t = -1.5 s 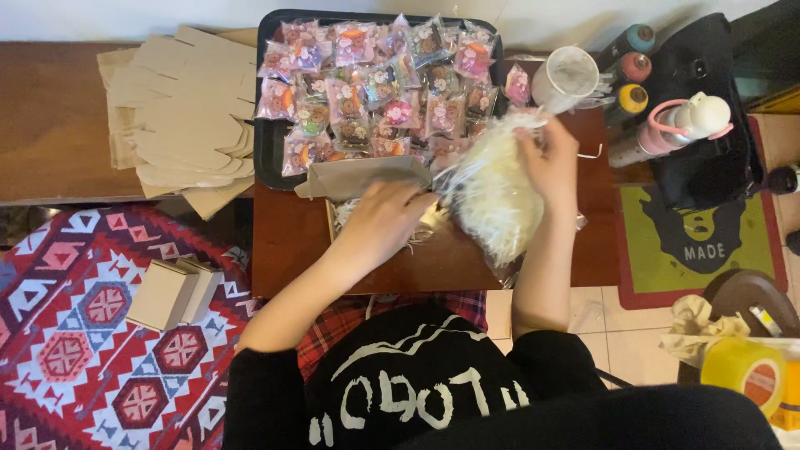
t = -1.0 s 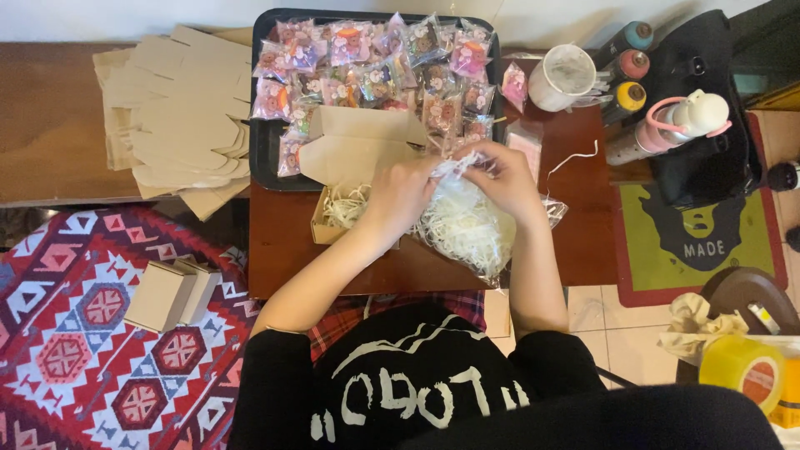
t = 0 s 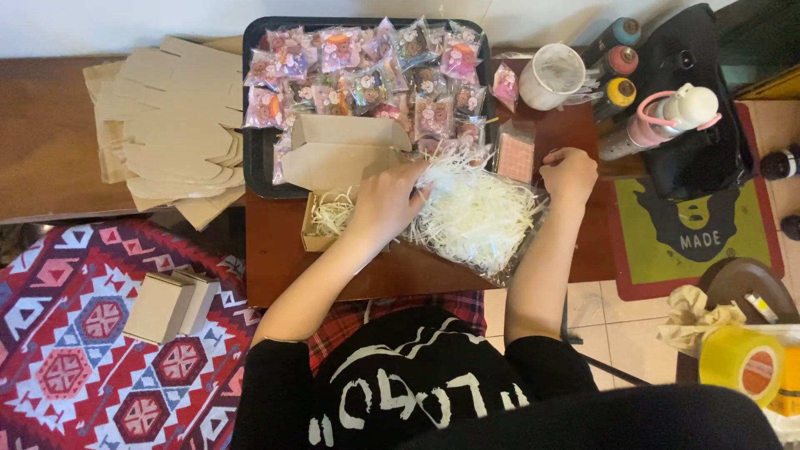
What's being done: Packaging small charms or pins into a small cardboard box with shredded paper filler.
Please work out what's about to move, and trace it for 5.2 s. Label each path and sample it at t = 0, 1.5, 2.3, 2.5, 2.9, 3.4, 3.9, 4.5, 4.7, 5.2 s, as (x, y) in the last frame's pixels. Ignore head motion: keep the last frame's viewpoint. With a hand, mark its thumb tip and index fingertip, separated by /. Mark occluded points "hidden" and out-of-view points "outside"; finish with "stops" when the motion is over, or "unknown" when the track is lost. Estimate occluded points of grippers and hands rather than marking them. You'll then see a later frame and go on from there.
clear plastic bag of shredded paper: (478, 217) (465, 216) (465, 216) (465, 216) (465, 216) (455, 230) (456, 223) (448, 230) (450, 230) (452, 236)
small open cardboard box with filler: (348, 212) (339, 222) (334, 220) (331, 220) (331, 221) (338, 222) stops
left hand: (430, 187)/(425, 163) (340, 217)/(322, 207) (331, 222)/(322, 200) (326, 230)/(320, 216) (334, 218)/(329, 210) (416, 199)/(403, 170) (404, 186)/(399, 174) (399, 180)/(397, 167) (399, 177)/(396, 165) (398, 191)/(402, 173)
right hand: (550, 167)/(549, 160) (334, 205)/(334, 200) (358, 213)/(355, 215) (369, 211)/(357, 219) (372, 259)/(354, 264) (436, 191)/(427, 171) (455, 160)/(443, 151) (418, 199)/(414, 168) (424, 204)/(415, 171) (432, 205)/(424, 179)

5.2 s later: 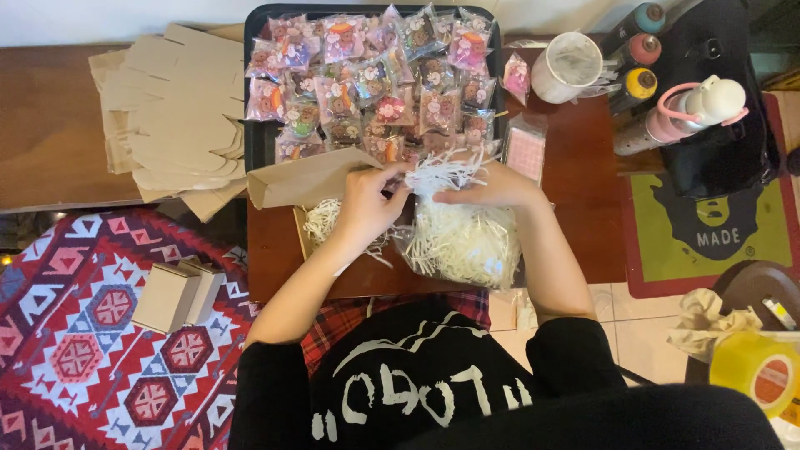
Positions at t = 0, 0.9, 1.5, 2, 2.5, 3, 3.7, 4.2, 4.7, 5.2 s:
left hand: (407, 185)/(411, 166) (420, 191)/(419, 182) (412, 181)/(412, 177) (418, 196)/(415, 164) (423, 187)/(414, 162) (406, 189)/(411, 175) (414, 207)/(406, 199) (366, 194)/(374, 192) (398, 219)/(377, 191) (430, 237)/(446, 188)
right hand: (441, 200)/(434, 173) (442, 194)/(434, 173) (458, 212)/(451, 182) (456, 172)/(447, 151) (454, 163)/(449, 148) (448, 208)/(438, 162) (456, 199)/(449, 178) (468, 182)/(465, 175) (440, 179)/(434, 171) (483, 124)/(483, 151)

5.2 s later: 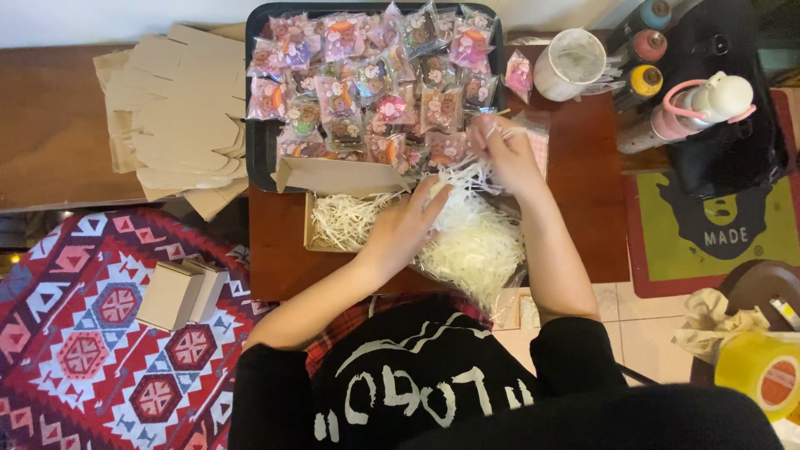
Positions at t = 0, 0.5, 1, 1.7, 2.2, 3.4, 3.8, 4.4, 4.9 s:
clear plastic bag of shredded paper: (470, 240) (472, 243) (474, 242) (452, 240) (452, 240) (452, 240) (452, 240) (448, 241) (458, 251)
small open cardboard box with filler: (349, 217) (349, 217) (349, 217) (349, 217) (339, 209) (319, 209) (323, 211) (331, 217) (331, 217)
small tuft of white paper shreds: (491, 140) (577, 129) (581, 129) (417, 178) (348, 213) (334, 210) hidden hidden hidden
left hand: (429, 235)/(445, 186) (406, 218)/(427, 189) (439, 234)/(429, 180) (397, 199)/(396, 191) (319, 207)/(319, 205) (327, 225)/(323, 216) (344, 225)/(345, 218) (383, 218)/(371, 212) (402, 197)/(397, 194)
right hand: (482, 121)/(482, 149) (652, 78)/(619, 110) (655, 81)/(617, 109) (421, 144)/(415, 166) (373, 221)/(355, 212) (342, 218)/(341, 215) (352, 225)/(321, 190) (430, 223)/(422, 181) (439, 231)/(437, 188)

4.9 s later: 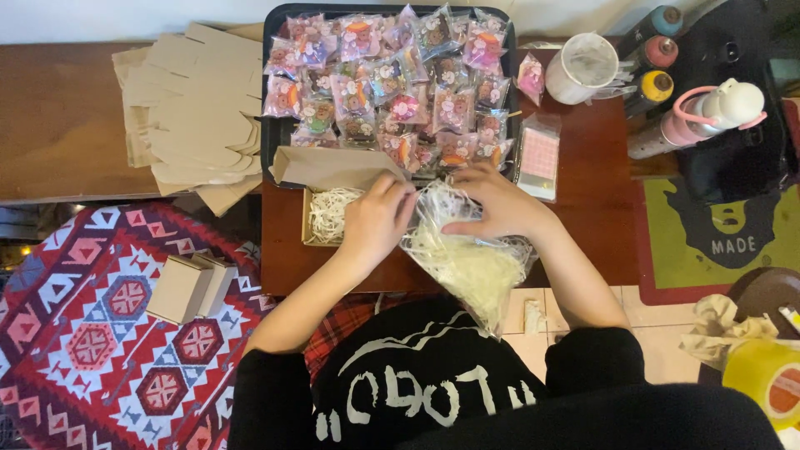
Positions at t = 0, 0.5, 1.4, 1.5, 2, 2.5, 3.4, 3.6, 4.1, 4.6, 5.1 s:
clear plastic bag of shredded paper: (471, 252) (478, 230) (439, 259) (422, 261) (428, 249) (456, 244) (457, 229) (439, 238) (450, 226) (476, 188) (475, 175)
left hand: (415, 198)/(410, 195) (422, 194)/(414, 189) (428, 200)/(423, 191) (433, 202)/(430, 193) (447, 198)/(448, 189) (479, 217)/(477, 156) (457, 191)/(457, 177) (459, 190)/(455, 183) (453, 182)/(449, 175) (470, 206)/(442, 138) (447, 186)/(430, 146)
right hand: (451, 233)/(450, 190) (471, 194)/(475, 164) (471, 231)/(483, 227) (460, 251)/(468, 240) (460, 228)/(466, 222) (506, 206)/(503, 204) (493, 200)/(476, 170) (462, 233)/(470, 214) (494, 181)/(496, 173) (509, 153)/(510, 153) (520, 158)/(521, 135)

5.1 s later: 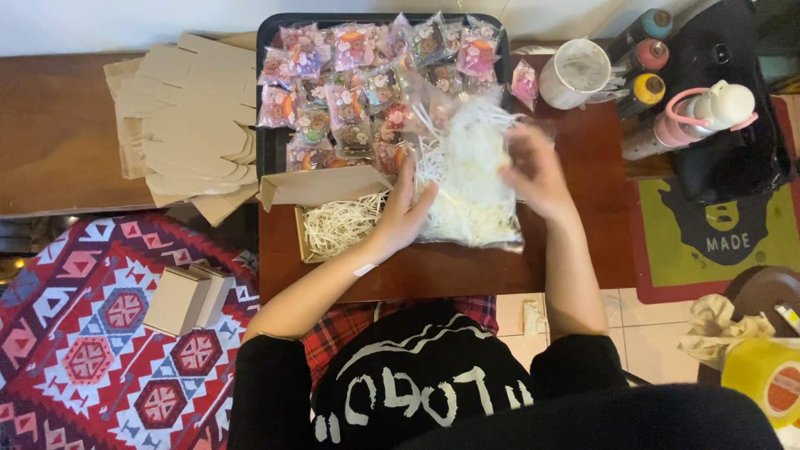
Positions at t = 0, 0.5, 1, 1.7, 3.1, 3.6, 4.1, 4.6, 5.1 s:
clear plastic bag of shredded paper: (468, 175) (455, 206) (460, 199) (466, 195) (530, 175) (517, 183) stops
small open cardboard box with filler: (339, 224) (339, 224) (339, 224) (339, 224) (339, 224) (327, 216) (365, 225) stops
left hand: (440, 187)/(422, 147) (437, 198)/(425, 155) (448, 219)/(439, 168) (447, 207)/(431, 160) (374, 249)/(382, 228) (343, 229)/(347, 215) (379, 236)/(380, 220) (376, 246)/(371, 228) (368, 237)/(362, 237)
right hand: (511, 157)/(511, 134) (477, 191)/(471, 158) (481, 216)/(469, 183) (477, 195)/(477, 169) (576, 148)/(586, 98) (424, 225)/(426, 198) (405, 213)/(405, 204) (383, 232)/(376, 219) (413, 240)/(432, 230)

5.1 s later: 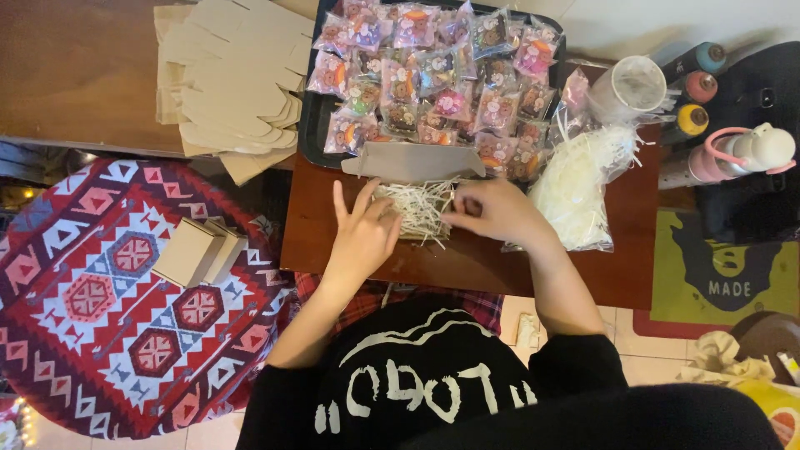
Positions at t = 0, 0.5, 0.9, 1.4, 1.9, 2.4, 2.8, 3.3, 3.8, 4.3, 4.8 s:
small open cardboard box with filler: (412, 206) (403, 204) (398, 208) (391, 207) (388, 208) (394, 210) (395, 210) (394, 210) (394, 208) (422, 212) (421, 215)
pink charm packet with orange charm: (494, 154) (494, 154) (494, 154) (494, 154) (494, 154) (494, 154) (494, 154) (489, 149) (488, 149) (535, 128) (402, 209)
left hand: (398, 220)/(391, 219) (417, 251)/(423, 233) (403, 221)/(401, 219) (396, 220)/(404, 211) (417, 216)/(421, 199) (409, 223)/(407, 192) (421, 239)/(420, 232) (365, 205)/(371, 200) (360, 188)/(360, 166) (379, 207)/(371, 169) (381, 211)/(377, 180)
right hand: (445, 230)/(464, 223) (432, 229)/(433, 223) (411, 223)/(400, 204) (469, 187)/(469, 186) (446, 180)/(453, 162) (453, 179)/(456, 162) (453, 178)/(457, 161) (489, 152)/(501, 125) (489, 167)/(497, 130) (516, 149)/(543, 118) (407, 223)/(409, 206)

